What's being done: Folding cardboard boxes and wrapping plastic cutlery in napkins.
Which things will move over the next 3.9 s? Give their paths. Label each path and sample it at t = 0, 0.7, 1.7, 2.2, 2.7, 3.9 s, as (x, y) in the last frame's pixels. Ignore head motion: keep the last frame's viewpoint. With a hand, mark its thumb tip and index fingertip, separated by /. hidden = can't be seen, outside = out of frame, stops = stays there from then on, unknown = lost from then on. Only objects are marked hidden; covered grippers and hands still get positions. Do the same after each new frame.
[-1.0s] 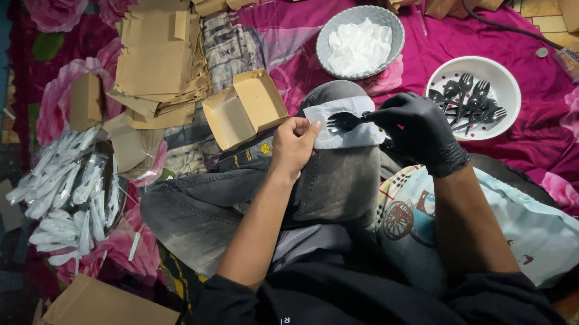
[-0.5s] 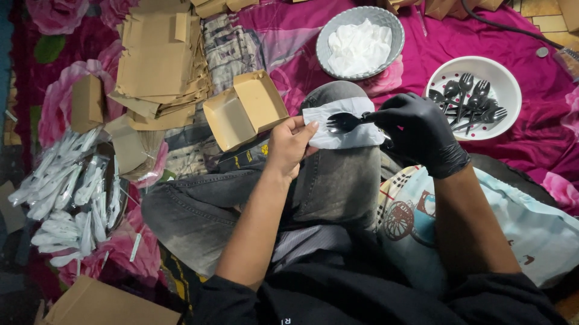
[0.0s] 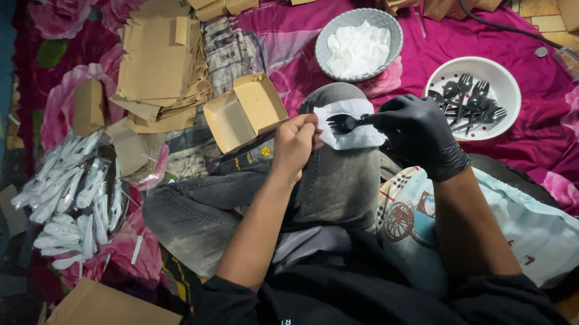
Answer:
left hand: (313, 126)/(323, 123) (332, 125)/(317, 115) (337, 127)/(319, 120) (312, 130)/(329, 123) (345, 135)/(322, 116) (341, 146)/(348, 133)

